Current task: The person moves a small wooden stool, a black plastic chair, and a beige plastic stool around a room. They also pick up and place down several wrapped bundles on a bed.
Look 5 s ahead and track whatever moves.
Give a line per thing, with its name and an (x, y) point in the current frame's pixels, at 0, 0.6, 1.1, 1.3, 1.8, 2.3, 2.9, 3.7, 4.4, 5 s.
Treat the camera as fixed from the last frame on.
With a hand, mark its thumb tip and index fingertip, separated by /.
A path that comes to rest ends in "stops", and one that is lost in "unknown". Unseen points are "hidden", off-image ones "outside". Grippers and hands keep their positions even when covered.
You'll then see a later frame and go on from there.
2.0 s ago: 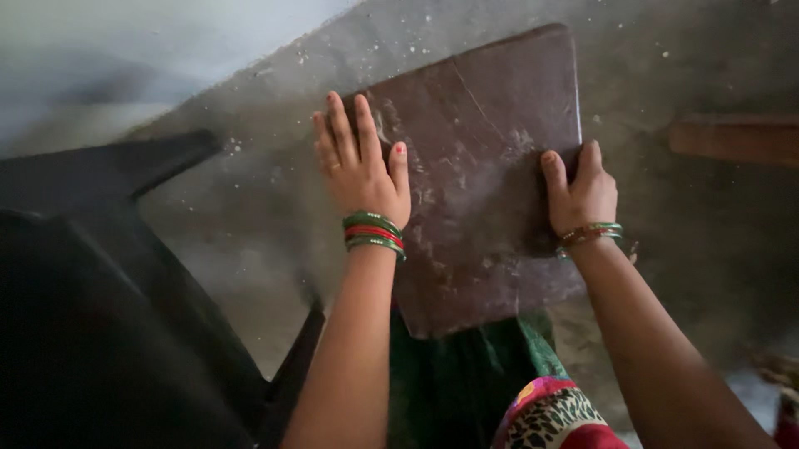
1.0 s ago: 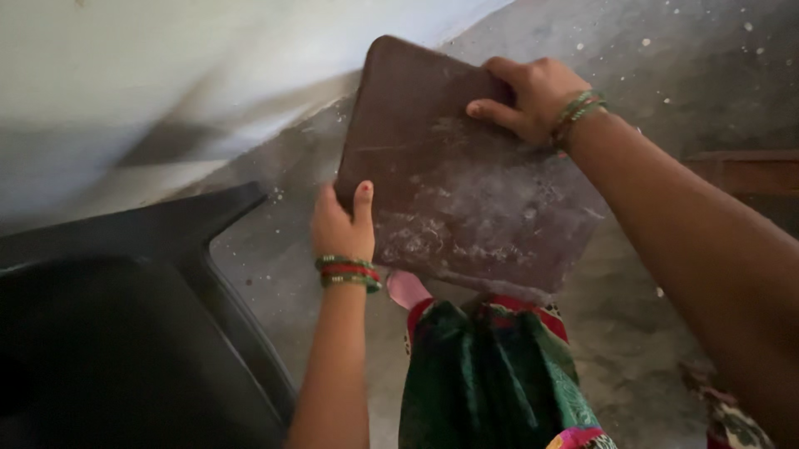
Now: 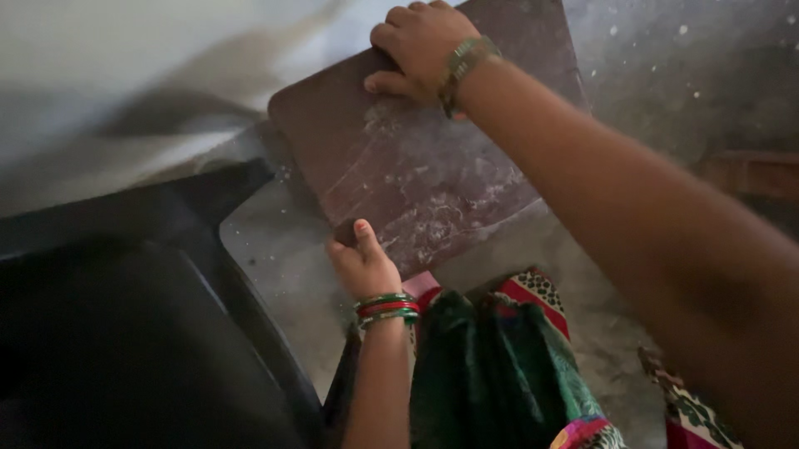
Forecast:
small brown wooden stool: (427, 137) (424, 131) (401, 121) (387, 95) stops
left hand: (360, 219)/(350, 228) (422, 193)/(360, 159) (423, 214)/(370, 176) (511, 248)/(477, 217) outside outside outside outside outside outside
right hand: (371, 86)/(386, 43) (515, 138)/(557, 72) (520, 180)/(545, 110) (535, 254)/(538, 203) outside outside outside outside outside outside

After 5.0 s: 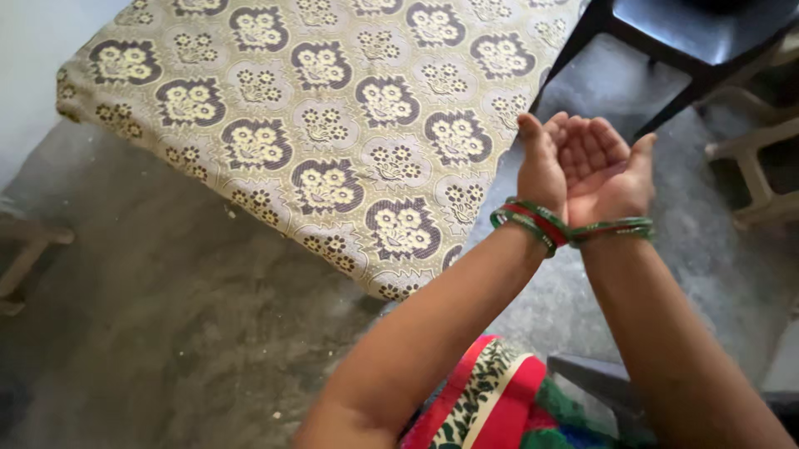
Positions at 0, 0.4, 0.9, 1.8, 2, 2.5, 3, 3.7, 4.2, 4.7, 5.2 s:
left hand: (517, 116)/(568, 110) (619, 72)/(661, 79) (757, 13)/(787, 24) outside/(713, 17) outside outside outside outside outside outside outside
right hand: (656, 138)/(596, 125) (749, 113)/(686, 97) outside (779, 1)/(726, 6) outside outside outside outside outside outside outside

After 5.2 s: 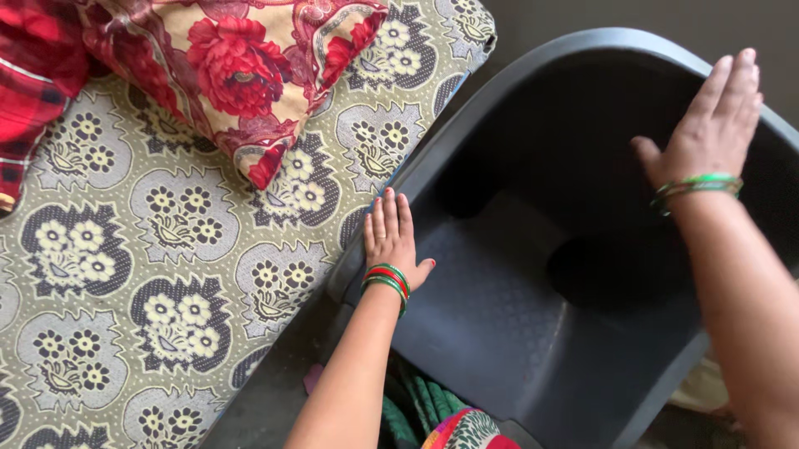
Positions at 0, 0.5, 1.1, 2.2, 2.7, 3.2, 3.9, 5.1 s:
black plastic chair: (543, 249) (543, 249) (495, 273) (516, 351) (509, 377) (500, 380) (478, 389) (478, 406)
left hand: (432, 261)/(396, 194) (425, 270)/(385, 202) (378, 348)/(317, 304) outside outside outside outside outside
right hand: (638, 149)/(729, 77) (672, 122)/(710, 89) (606, 289)/(656, 263) outside outside outside outside outside

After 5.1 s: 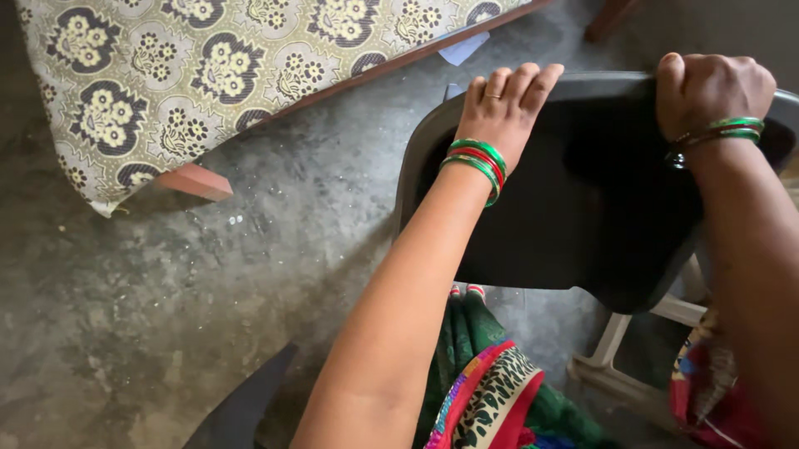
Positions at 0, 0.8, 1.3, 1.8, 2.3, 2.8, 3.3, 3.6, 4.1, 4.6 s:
black plastic chair: (574, 187) (494, 187) (481, 220) (511, 235) (565, 234) (508, 275) (484, 263) (458, 265) (375, 294) (270, 332)
left hand: (517, 108)/(554, 61) (377, 153)/(389, 106) (386, 188)/(375, 168) (449, 192)/(440, 175) (496, 209)/(490, 183) (446, 237)/(442, 218) (433, 212)/(397, 203) (394, 213)/(355, 206) (257, 267)/(206, 271) (142, 321)/(90, 330)
right hand: (679, 66)/(688, 94) (525, 61)/(548, 89) (492, 105)/(516, 130) (508, 136)/(528, 152) (537, 132)/(576, 148) (473, 157)/(506, 163) (437, 144)/(477, 145) (450, 141)/(481, 122) (377, 167)/(402, 125) (227, 222)/(227, 170)

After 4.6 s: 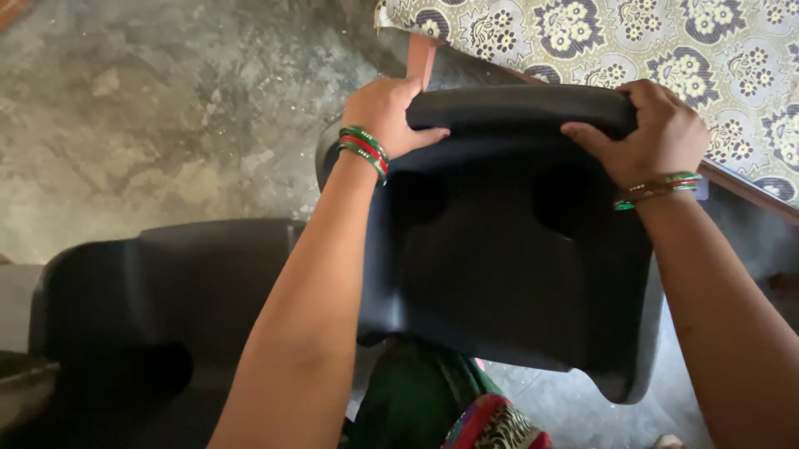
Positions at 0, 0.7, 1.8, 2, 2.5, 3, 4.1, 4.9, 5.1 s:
black plastic chair: (499, 231) (468, 206) (422, 141) (398, 126) (346, 122) (352, 110) (357, 90) (329, 77) (325, 74)
left hand: (442, 131)/(412, 100) (501, 96)/(511, 21) (449, 5)/outside outside (345, 25)/outside (347, 15)/outside (411, 47)/outside (392, 36)/outside (377, 52)/outside
right hand: (573, 136)/(627, 108) (521, 102)/(551, 53) (508, 135)/(537, 98) (501, 141)/(525, 106) (436, 119)/(452, 77) (443, 108)/(455, 67) (421, 61)/(440, 33) (397, 22)/(420, 10) (406, 33)/(426, 8)

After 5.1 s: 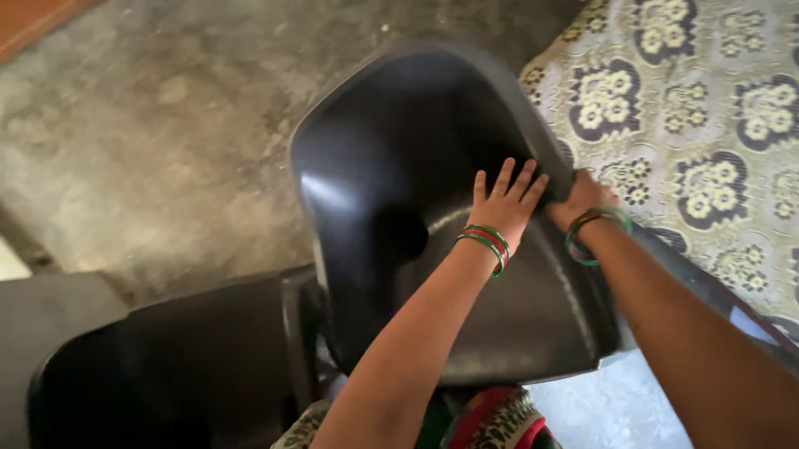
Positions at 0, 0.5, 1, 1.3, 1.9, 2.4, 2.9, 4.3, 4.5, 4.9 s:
black plastic chair: (443, 224) (459, 217) (450, 227) (473, 224) (488, 223) (490, 220) (456, 206) (401, 129) (391, 119) (378, 115)
left hand: (514, 227)/(542, 175) (406, 224)/(382, 173) (572, 196)/(582, 171) (598, 201)/(605, 183) (632, 212)/(640, 193) (647, 213)/(641, 209) (594, 204)/(584, 198) (517, 144)/(511, 143) (503, 135)/(499, 132) (492, 135)/(486, 137)
right hand: (552, 208)/(579, 177) (571, 208)/(608, 176) (557, 216)/(589, 182) (579, 227)/(613, 202) (622, 237)/(645, 216) (604, 248)/(647, 223) (543, 245)/(591, 219) (478, 169)/(518, 152) (465, 159)/(502, 148) (439, 158)/(494, 146)

